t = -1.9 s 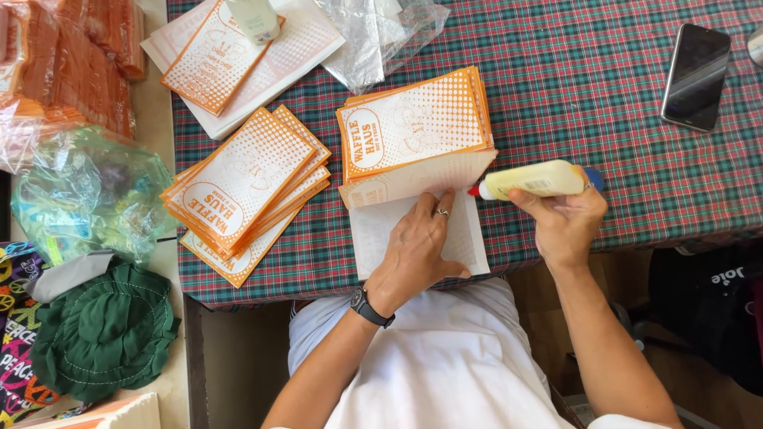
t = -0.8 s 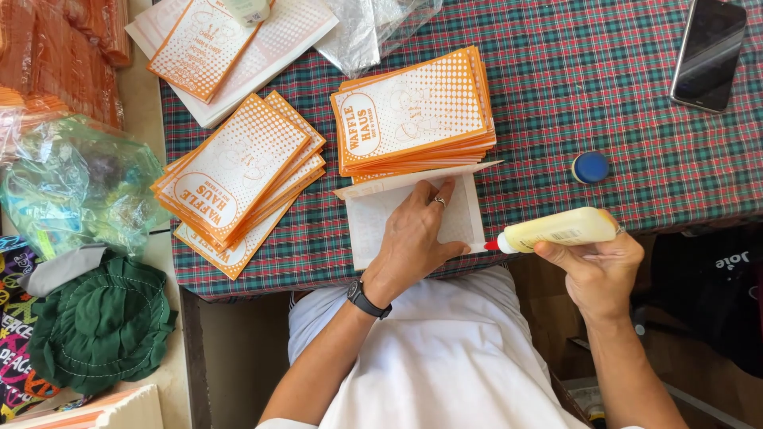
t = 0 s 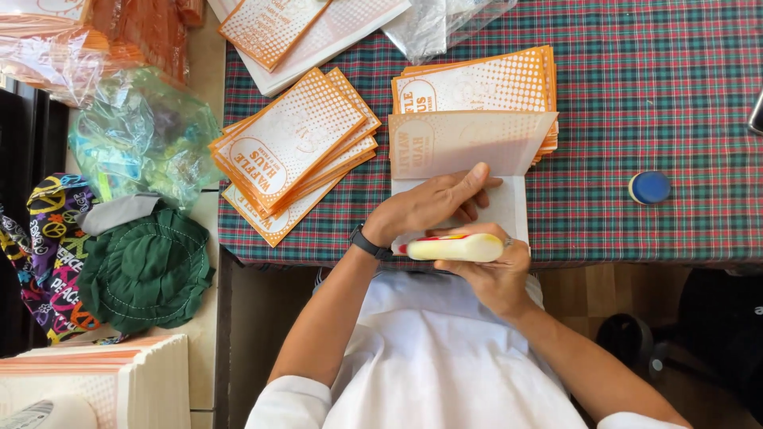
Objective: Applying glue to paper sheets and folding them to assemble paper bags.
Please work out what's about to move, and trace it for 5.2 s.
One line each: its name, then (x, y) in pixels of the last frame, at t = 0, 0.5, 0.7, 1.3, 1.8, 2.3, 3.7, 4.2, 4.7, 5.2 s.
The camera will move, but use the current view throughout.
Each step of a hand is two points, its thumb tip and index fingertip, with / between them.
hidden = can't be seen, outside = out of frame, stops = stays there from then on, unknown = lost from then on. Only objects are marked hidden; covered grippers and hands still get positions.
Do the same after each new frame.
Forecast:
glue bottle with red nozzle: (455, 248) (596, 201) (590, 208) (607, 199) stops
orange and white Waffle Haus paper bag sheet: (463, 181) (470, 202) (470, 202) (481, 209) (477, 209) (473, 210) (456, 217) (463, 214) (461, 221) (477, 148)
orange and white Waffle Haus paper bag sheet: (288, 137) (288, 137) (288, 137) (288, 137) (288, 137) (288, 137) (288, 137) (288, 137) (288, 137) (290, 118)
left hand: (485, 163)/(492, 194) (500, 282)/(509, 267) (469, 297)/(468, 298) (421, 252)/(431, 247) (418, 254)/(427, 247) (417, 254)/(425, 247) (500, 206)/(502, 177) (478, 248)/(420, 169) (462, 264)/(470, 216) (303, 150)/(295, 124)
right hand: (435, 261)/(452, 237) (603, 199)/(625, 179) (594, 204)/(623, 180) (529, 250)/(522, 252) (528, 249)/(522, 253) (525, 250)/(522, 252) (523, 253)/(517, 189) (528, 260)/(519, 182) (530, 203)/(538, 196) (513, 185)/(505, 174)

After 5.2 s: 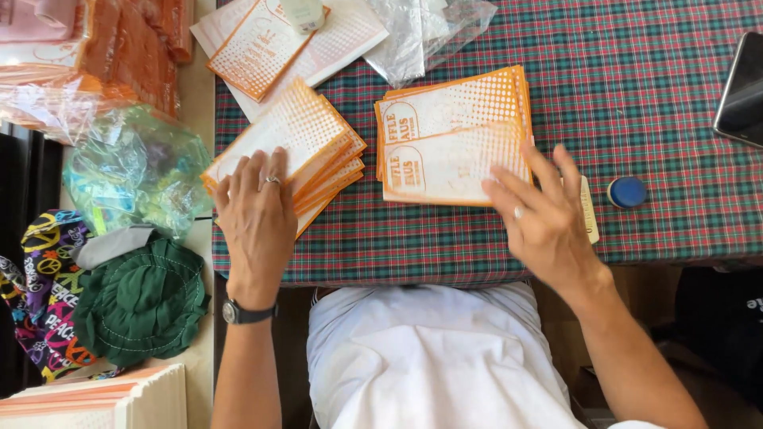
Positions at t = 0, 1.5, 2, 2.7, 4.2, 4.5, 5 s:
orange and white Waffle Haus paper bag sheet: (457, 164) (450, 113) stops
orange and white Waffle Haus paper bag sheet: (277, 145) (458, 223) (449, 218) (446, 200) (441, 225) (434, 224) (445, 212)
left hand: (290, 175)/(281, 151) (436, 214)/(435, 209) (475, 221)/(499, 212) (500, 236)/(495, 188) (463, 264)/(464, 245) (431, 272)/(427, 266) (422, 279)/(422, 267)
right hand: (494, 198)/(485, 188) (537, 238)/(494, 228) (552, 253)/(513, 215) (514, 264)/(509, 270) (492, 253)/(476, 251) (486, 248)/(449, 240) (474, 267)/(440, 249)

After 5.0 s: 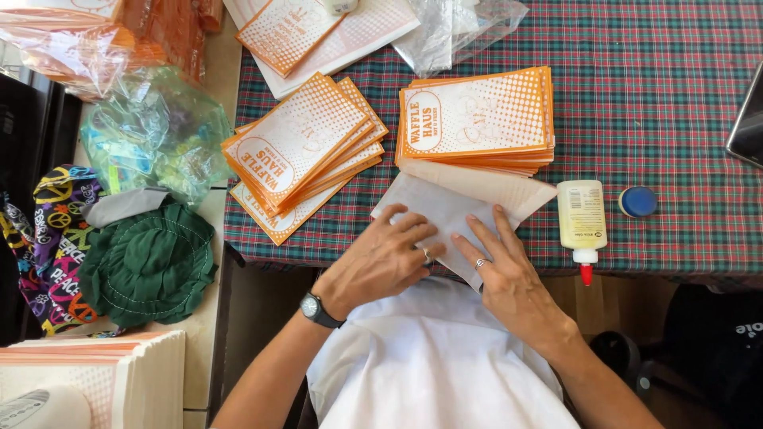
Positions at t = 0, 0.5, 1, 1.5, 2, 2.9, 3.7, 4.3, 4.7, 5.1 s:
orange and white Waffle Haus paper bag sheet: (459, 205) (474, 208) (486, 179) (485, 177) (472, 182) (472, 192) stops
left hand: (432, 267)/(434, 255) (435, 254)/(422, 266) (414, 207)/(401, 219) (431, 270)/(438, 245) (400, 256)/(399, 243) (392, 253)/(383, 259) stops
right hand: (485, 261)/(453, 239) (542, 206)/(558, 191) (541, 227)/(527, 228) (449, 251)/(445, 240) (431, 253)/(430, 242) (425, 254)/(429, 255) (425, 250)/(428, 253) (426, 252)/(428, 249) (433, 250)/(429, 243) (444, 247)/(430, 241)

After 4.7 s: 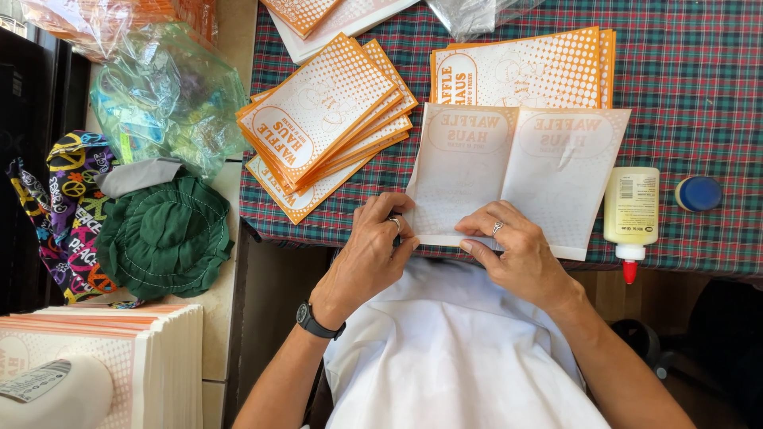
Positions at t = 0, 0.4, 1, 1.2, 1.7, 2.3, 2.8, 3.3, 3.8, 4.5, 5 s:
left hand: (415, 243)/(403, 248) (413, 242)/(403, 246) (413, 239)/(403, 245) (413, 240)/(403, 245) (413, 241)/(404, 244) (398, 228)/(404, 226) (474, 241)/(457, 229) (425, 231)/(415, 223) (439, 233)/(419, 214) (430, 230)/(412, 212) (419, 230)/(412, 215)
right hand: (461, 240)/(457, 232) (474, 238)/(459, 231) (481, 248)/(468, 232) (482, 247)/(467, 233) (482, 246)/(466, 231) (478, 247)/(463, 229) (478, 246)/(462, 227) (479, 247)/(463, 231) (479, 247)/(461, 229) (505, 247)/(505, 234) (554, 248)/(540, 232)

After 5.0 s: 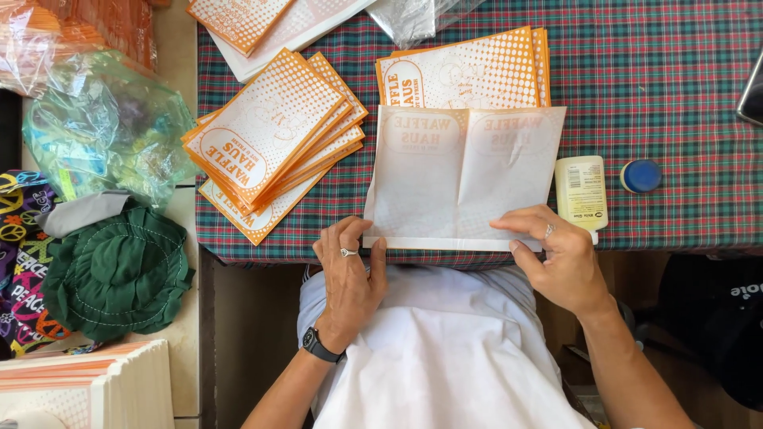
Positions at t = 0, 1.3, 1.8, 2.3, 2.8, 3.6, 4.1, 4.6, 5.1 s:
left hand: (379, 238)/(370, 224) (374, 239)/(378, 225) (358, 244)/(365, 229) (384, 237)/(418, 218) (441, 226)/(462, 221) (463, 207)/(467, 191) (458, 212)/(468, 195) (489, 264)/(490, 248) (499, 245)/(488, 248)
right hand: (511, 242)/(495, 229) (492, 247)/(494, 235) (531, 249)/(505, 231) (505, 247)/(483, 238) (542, 187)/(563, 138) (577, 140)/(569, 117) (576, 218)/(561, 210) (525, 252)/(518, 250) (525, 244)/(519, 242)

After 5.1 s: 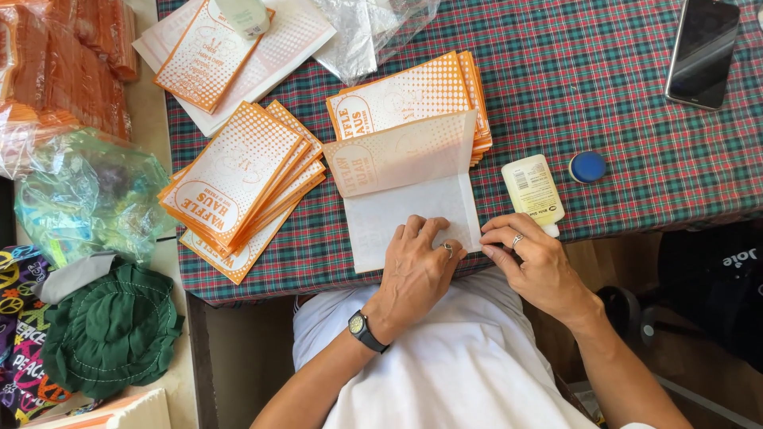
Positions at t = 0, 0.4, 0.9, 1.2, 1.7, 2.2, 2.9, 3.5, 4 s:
glue bottle with red nozzle: (533, 195) (533, 195) (533, 195) (533, 195) (533, 195) (533, 195) (535, 198) (548, 168) (519, 177)
left hand: (461, 249)/(453, 253) (458, 247)/(448, 251) (458, 249)/(448, 253) (447, 250)/(438, 251) (369, 258)/(368, 265) (370, 258)/(362, 266) (402, 240)/(419, 229) (445, 225)/(430, 188) (456, 261)/(431, 189)
right hand: (485, 245)/(480, 244) (482, 241)/(479, 241) (489, 251)/(475, 259) (486, 253)/(471, 256) (469, 265)/(456, 258) (489, 264)/(473, 249) (534, 207)/(566, 167) (546, 183)/(584, 151) (513, 185)/(540, 162)

